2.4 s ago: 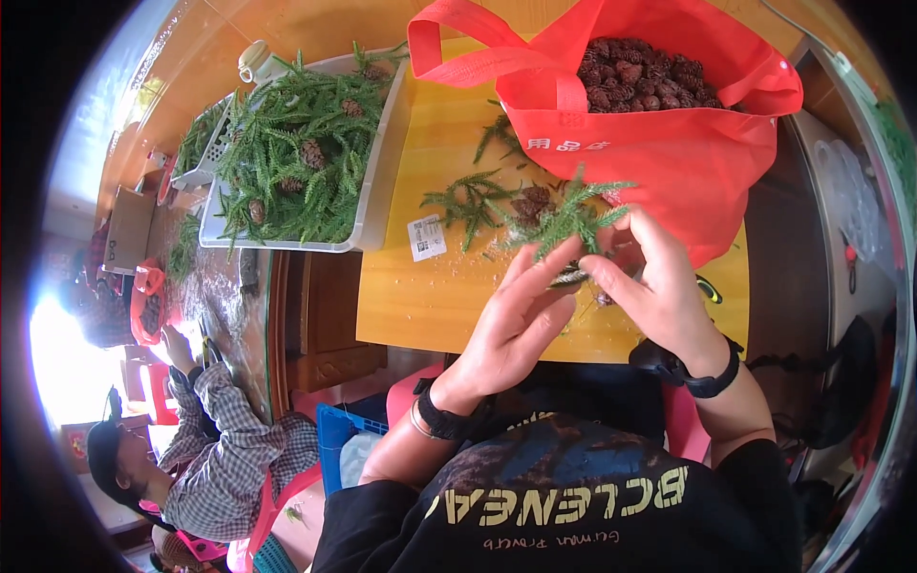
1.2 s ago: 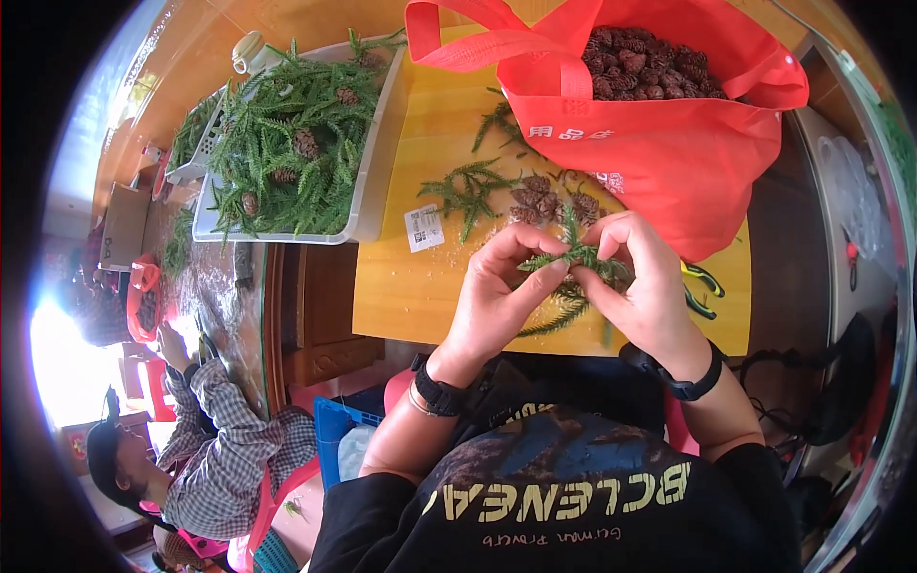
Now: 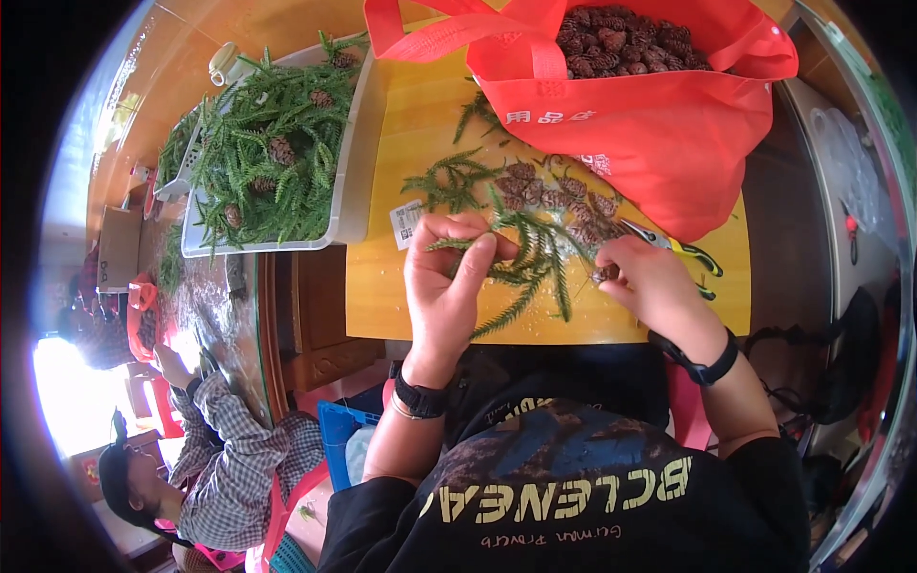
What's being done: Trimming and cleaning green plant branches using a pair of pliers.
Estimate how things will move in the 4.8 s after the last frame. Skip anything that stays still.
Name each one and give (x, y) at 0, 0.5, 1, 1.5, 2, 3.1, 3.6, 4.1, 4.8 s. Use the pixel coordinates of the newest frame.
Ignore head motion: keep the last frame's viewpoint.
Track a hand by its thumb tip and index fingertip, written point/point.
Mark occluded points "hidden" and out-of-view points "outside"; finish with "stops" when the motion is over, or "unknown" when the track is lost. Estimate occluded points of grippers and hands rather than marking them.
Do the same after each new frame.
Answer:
green fir sprig: (524, 255) (527, 256) (550, 260) (547, 264) (558, 276) (568, 274) stops
small brown pine cone: (608, 272) (672, 249) (589, 296) (634, 291) (632, 267) (643, 267) (643, 265) (612, 302) (601, 278)
left hand: (487, 241)/(471, 233) (504, 249)/(486, 241) (540, 276)/(526, 267) (528, 263)/(504, 256) (546, 280)/(520, 269) (558, 273)/(540, 196) (550, 278)/(539, 260) (534, 261)/(513, 250) (552, 281)/(539, 268)
right hand: (612, 280)/(614, 262) (671, 274)/(665, 240) (607, 307)/(596, 282) (644, 299)/(625, 272) (576, 284)/(615, 252) (590, 280)/(629, 256) (597, 281)/(627, 254) (604, 321)/(601, 283) (587, 298)/(618, 255)

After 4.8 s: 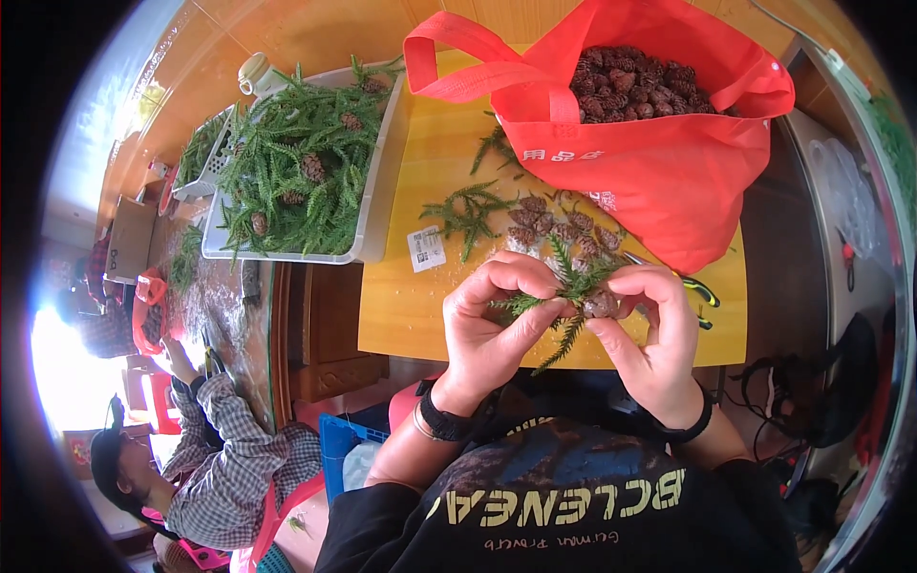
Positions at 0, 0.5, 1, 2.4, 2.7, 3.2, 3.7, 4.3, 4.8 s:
green fir sprig: (569, 297) (563, 300) (555, 300) (554, 296) (555, 299) (567, 319) (575, 337) (559, 331) (566, 317)
small brown pine cone: (602, 305) (592, 308) (586, 302) (586, 301) (588, 305) (600, 321) (599, 346) (596, 332) (598, 316)
left hand: (557, 306)/(546, 294) (559, 307)/(548, 295) (556, 298)/(548, 289) (572, 321)/(548, 288) (579, 326)/(552, 291) (592, 331)/(568, 307) (599, 356)/(583, 327) (597, 347)/(573, 315) (595, 334)/(575, 303)
right hand: (588, 323)/(617, 284) (585, 324)/(583, 255) (587, 316)/(578, 262) (587, 315)/(589, 272) (583, 325)/(594, 274) (593, 349)/(606, 288) (614, 356)/(612, 303) (609, 329)/(615, 308) (611, 305)/(620, 291)

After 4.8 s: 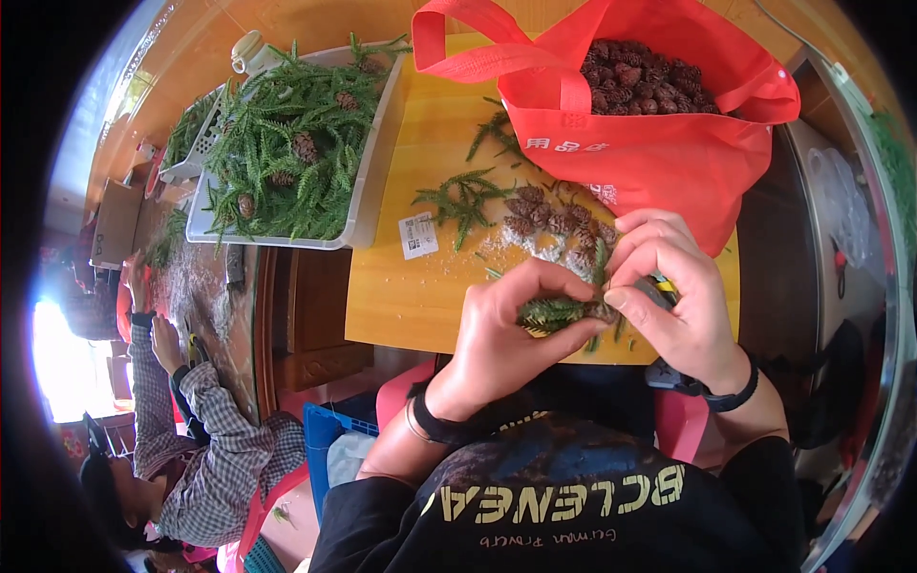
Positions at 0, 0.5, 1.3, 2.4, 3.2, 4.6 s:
green fir sprig: (567, 311) (580, 368) (575, 308) (577, 299) (566, 342) (555, 363)
small brown pine cone: (600, 311) (593, 364) (592, 307) hidden (570, 328) (563, 354)
yellow and black pliers: (665, 286) (665, 286) (665, 286) hidden (671, 284) (673, 320)
left hand: (595, 329)/(577, 297) (587, 367)/(584, 319) (591, 319)/(579, 289) (589, 320)/(575, 284) (564, 327)/(552, 280) (563, 356)/(555, 300)
right hand: (613, 300)/(624, 287) (620, 331)/(611, 311) (629, 293)/(636, 276) (631, 283)/(626, 260) (688, 313)/(693, 290) (682, 363)/(711, 337)

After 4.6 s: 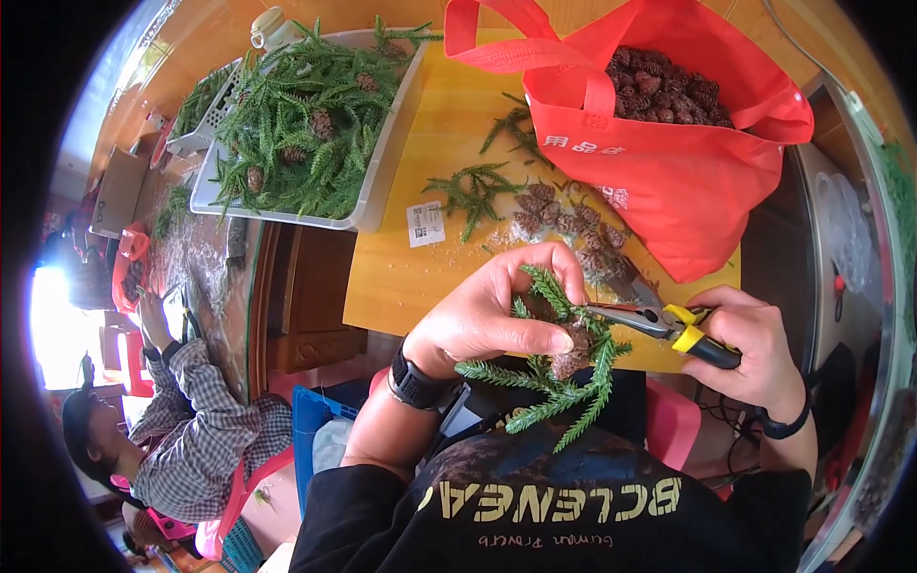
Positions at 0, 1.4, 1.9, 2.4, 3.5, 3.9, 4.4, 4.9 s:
green fir sprig: (563, 360) (557, 360) (564, 285) (563, 318) (562, 286) (565, 292) (554, 348) (556, 342)
small brown pine cone: (572, 351) (563, 338) (578, 284) (578, 305) (578, 283) (578, 289) (563, 330) (567, 325)
yellow and black pliers: (676, 328) (663, 326) (669, 307) (667, 311) (665, 306) (666, 310) (660, 318) (661, 319)
left hand: (573, 353)/(566, 297) (559, 331)/(557, 284) (581, 298)/(563, 269) (580, 308)/(561, 271) (581, 298)/(566, 272) (577, 300)/(557, 268) (566, 328)/(552, 276) (571, 328)/(552, 278)
right hand: (684, 370)/(714, 347) (669, 376)/(698, 351) (674, 357)/(712, 339) (681, 363)/(705, 345) (671, 357)/(708, 339) (674, 363)/(700, 342) (667, 377)/(691, 346) (667, 376)/(705, 346)

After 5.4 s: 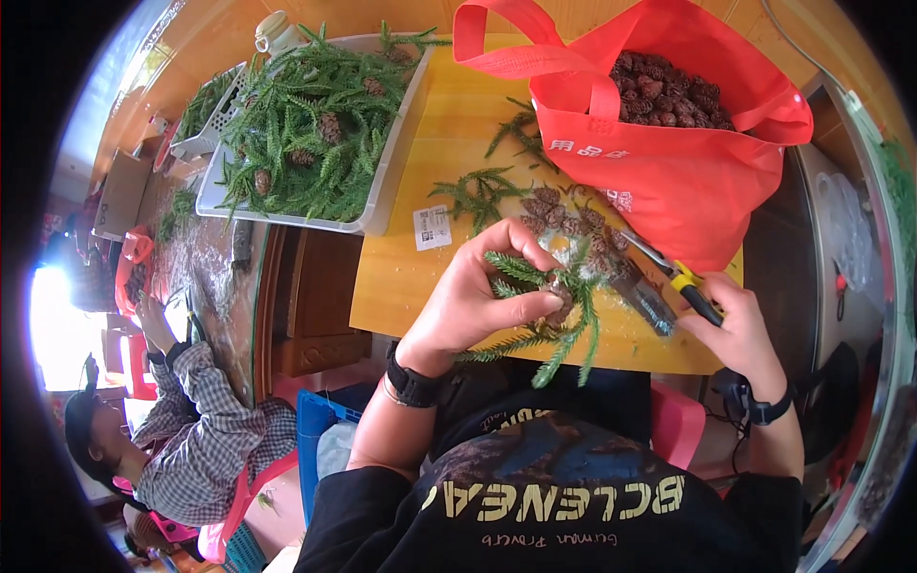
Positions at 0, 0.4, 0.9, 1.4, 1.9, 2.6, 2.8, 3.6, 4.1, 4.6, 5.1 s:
green fir sprig: (552, 314) (578, 346) (583, 371) (595, 343) (591, 338) (588, 335) (589, 371) (584, 339) (588, 354) (578, 386) (586, 351)
small brown pine cone: (557, 298) (586, 332) (597, 360) (609, 347) (610, 345) (603, 339) (600, 367) (605, 344) (605, 353) (592, 379) (602, 343)
yellow and black pliers: (678, 276) (653, 284) (628, 259) stops
left hand: (560, 302)/(543, 265) (581, 344)/(569, 293) (593, 371)/(593, 327) (607, 365)/(600, 333) (604, 362)/(602, 331) (599, 353)/(589, 323) (594, 381)/(589, 336) (598, 361)/(584, 329) (599, 369)/(591, 330) (593, 383)/(588, 333) (601, 357)/(587, 316)
right hand: (687, 325)/(701, 308) (671, 310)/(680, 290) (634, 341)/(638, 325) (645, 328)/(652, 318) (642, 327)/(651, 313) (649, 329)/(647, 290) (644, 345)/(634, 310) (640, 339)/(652, 291) (647, 334)/(655, 309) (645, 349)/(653, 319) (653, 328)/(653, 287)

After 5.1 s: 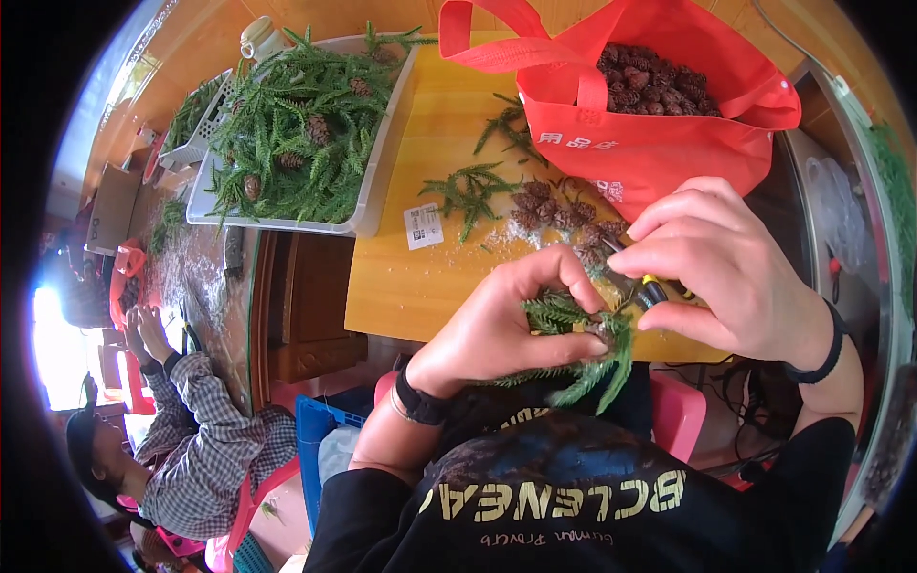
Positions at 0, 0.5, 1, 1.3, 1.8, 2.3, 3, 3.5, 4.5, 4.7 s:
green fir sprig: (582, 342) (575, 375) (581, 314) (574, 336) (566, 337) (559, 337) (560, 295) (560, 297) (547, 343) (545, 343)
small brown pine cone: (598, 334) (590, 366) (597, 314) (583, 329) (574, 324) (564, 321) (566, 298) (567, 300) (555, 335) (555, 335)
yellow and black pliers: (648, 281) (648, 281) (648, 281) (648, 281) (659, 273) (759, 289) (639, 283) (646, 289) (635, 302) (637, 302)
left hand: (598, 348)/(581, 307) (592, 370)/(591, 323) (593, 331)/(578, 303) (585, 333)/(568, 295) (576, 325)/(557, 280) (558, 314)/(556, 272) (572, 318)/(542, 276) (573, 319)/(546, 277) (550, 344)/(541, 291) (552, 346)/(544, 294)
right hand: (650, 316)/(647, 274) (653, 327)/(656, 305) (663, 297)/(667, 251) (669, 319)/(678, 289) (670, 303)/(678, 287) (756, 348)/(723, 335) (667, 335)/(676, 303) (666, 331)/(689, 311) (672, 345)/(684, 309) (671, 346)/(682, 313)

